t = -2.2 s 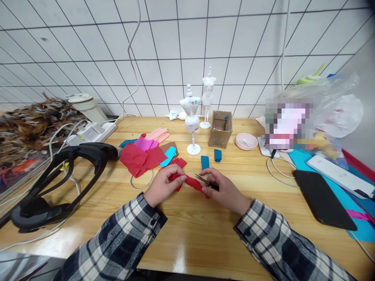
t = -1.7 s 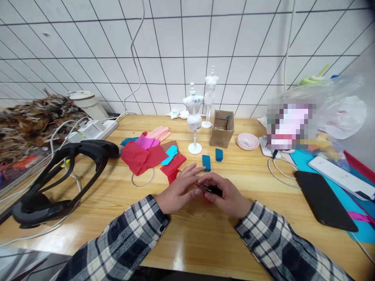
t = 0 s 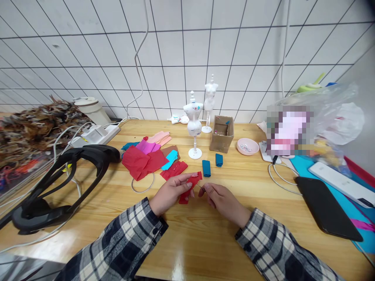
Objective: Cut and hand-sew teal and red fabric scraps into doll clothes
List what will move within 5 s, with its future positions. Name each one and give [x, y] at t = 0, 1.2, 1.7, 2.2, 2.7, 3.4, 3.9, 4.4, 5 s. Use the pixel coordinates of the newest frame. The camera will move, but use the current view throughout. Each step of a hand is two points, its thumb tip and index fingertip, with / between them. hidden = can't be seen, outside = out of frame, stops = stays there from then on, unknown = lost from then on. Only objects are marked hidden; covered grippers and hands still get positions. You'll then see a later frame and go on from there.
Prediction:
black thread snips: [209, 194] [205, 193] hidden hidden hidden hidden hidden [201, 191] [206, 198]
red fabric strip: [190, 186] [195, 190] [195, 191] [195, 189] [198, 187] [198, 188] [199, 188] [185, 179] [189, 176]
left hand: [195, 183]/[199, 176] [200, 187]/[204, 177] [200, 188]/[204, 178] [199, 186]/[202, 178] [204, 191]/[206, 181] [203, 192]/[205, 179] [203, 191]/[206, 181] [190, 175]/[187, 177] [197, 181]/[198, 185]

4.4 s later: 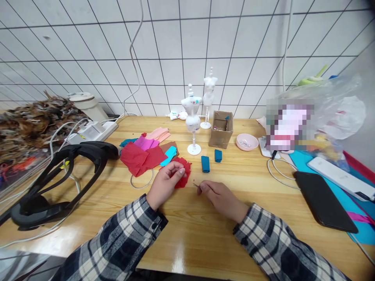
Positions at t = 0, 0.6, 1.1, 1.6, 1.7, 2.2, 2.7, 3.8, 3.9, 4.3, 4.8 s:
black thread snips: [199, 187] [204, 193] [205, 192] [205, 191] [205, 191] [204, 192] hidden hidden hidden hidden [213, 179]
small red fabric scrap: hidden [198, 175] [198, 176] [199, 176] [198, 177] [198, 179] [198, 180] [198, 179] [200, 180] [199, 180] [190, 194]
left hand: [188, 170]/[186, 173] [196, 177]/[197, 180] [197, 178]/[198, 184] [199, 181]/[199, 182] [200, 182]/[199, 183] [200, 185]/[201, 183] [200, 188]/[202, 185] [197, 188]/[201, 187] [198, 190]/[203, 187] [197, 189]/[200, 187] [173, 170]/[176, 168]
right hand: [200, 184]/[199, 196] [202, 180]/[199, 193] [203, 179]/[200, 193] [201, 180]/[203, 194] [201, 181]/[203, 195] [200, 182]/[201, 196] [198, 183]/[202, 197] [198, 185]/[201, 197] [197, 185]/[202, 197] [198, 185]/[203, 198] [209, 183]/[206, 177]

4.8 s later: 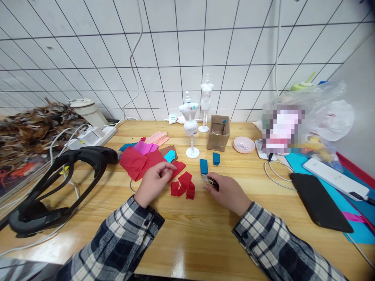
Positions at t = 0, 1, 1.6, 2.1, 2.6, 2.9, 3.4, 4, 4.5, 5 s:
black thread snips: [211, 182] [206, 181] [206, 181] [206, 181] [206, 181] [208, 182] [206, 180] [214, 176] [209, 183] [220, 176]
large red fabric piece: [177, 168] [177, 168] [179, 176] [177, 181] [176, 182] [175, 176] [180, 195] [193, 176] [193, 191] [201, 194]
small cardboard box: [219, 133] [219, 133] [217, 133] [218, 132] [229, 130] stops
left hand: [172, 173]/[175, 172] [192, 191]/[195, 173] [168, 176]/[173, 176] [166, 176]/[173, 177] [168, 177]/[169, 178] [172, 174]/[162, 177] [185, 184]/[175, 189] [178, 169]/[194, 170] [191, 180]/[195, 180] [199, 200]/[205, 192]
right hand: [207, 186]/[205, 180] [204, 188]/[195, 189] [226, 122]/[224, 116] [223, 137]/[224, 135] [233, 137]/[233, 130] [211, 179]/[215, 179] [197, 181]/[197, 179] [202, 175]/[202, 175] [197, 184]/[199, 180] [206, 171]/[208, 174]

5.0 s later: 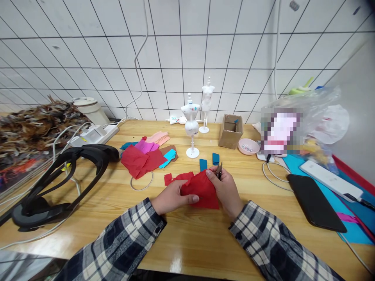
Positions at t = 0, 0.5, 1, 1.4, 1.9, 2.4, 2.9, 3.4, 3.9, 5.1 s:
black thread snips: [219, 172] [205, 176] [195, 202] [194, 201] [195, 201] [196, 202] [196, 202] [197, 201] [197, 202] [197, 205]
large red fabric piece: [201, 191] [180, 165] [180, 166] [184, 168] [185, 168] [185, 168] [184, 168] [187, 171] stops
left hand: [199, 198]/[204, 191] [183, 173]/[182, 169] [185, 175]/[183, 166] [188, 178]/[187, 171] [190, 177]/[188, 171] [190, 178]/[188, 171] [188, 177]/[187, 170] [192, 181]/[192, 176] [192, 181]/[192, 177] [189, 174]/[186, 167]
right hand: [206, 171]/[208, 173] [202, 176]/[201, 178] [192, 188]/[191, 200] [192, 188]/[191, 199] [192, 187]/[189, 197] [191, 188]/[186, 194] [192, 188]/[191, 199] [192, 186]/[190, 198] [191, 186]/[185, 204] [189, 188]/[188, 198]

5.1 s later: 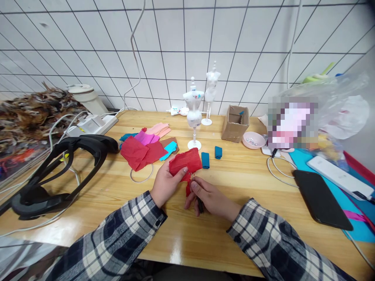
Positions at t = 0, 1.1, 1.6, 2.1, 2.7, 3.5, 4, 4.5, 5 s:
large red fabric piece: [186, 164] [189, 165] [190, 166] [189, 166] [191, 168] [193, 168] [190, 171] [193, 173] [193, 177]
left hand: [190, 167]/[187, 160] [191, 168]/[185, 157] [191, 168]/[185, 155] [191, 168]/[185, 156] [194, 171]/[188, 156] [194, 172]/[191, 161] [191, 170]/[188, 159] [194, 174]/[191, 161] [192, 170]/[190, 168]
right hand: [190, 182]/[188, 191] [192, 179]/[189, 189] [192, 178]/[186, 184] [191, 178]/[188, 188] [192, 178]/[185, 184] [194, 176]/[192, 191] [192, 179]/[190, 194] [194, 178]/[191, 188] [191, 179]/[191, 192]

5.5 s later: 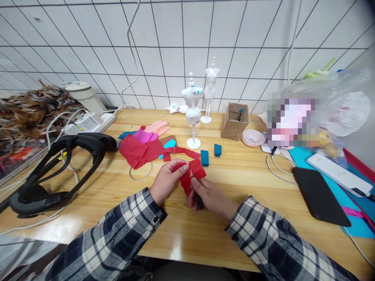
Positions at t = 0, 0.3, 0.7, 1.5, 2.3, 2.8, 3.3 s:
black thread snips: [197, 197] [197, 197] [197, 197] hidden [209, 173] [208, 174] [207, 176]
large red fabric piece: [192, 173] [192, 175] [192, 175] [182, 184] [184, 181] [189, 180] [188, 180]
left hand: [189, 167]/[189, 166] [192, 169]/[190, 168] [192, 168]/[191, 168] [185, 172]/[185, 171] [189, 181]/[194, 176] [183, 181]/[189, 179] [194, 185]/[195, 182]
right hand: [191, 178]/[189, 191] [191, 178]/[189, 189] [190, 177]/[188, 187] [211, 165]/[207, 168] [199, 177]/[202, 179] [197, 180]/[201, 180] [195, 182]/[198, 183]

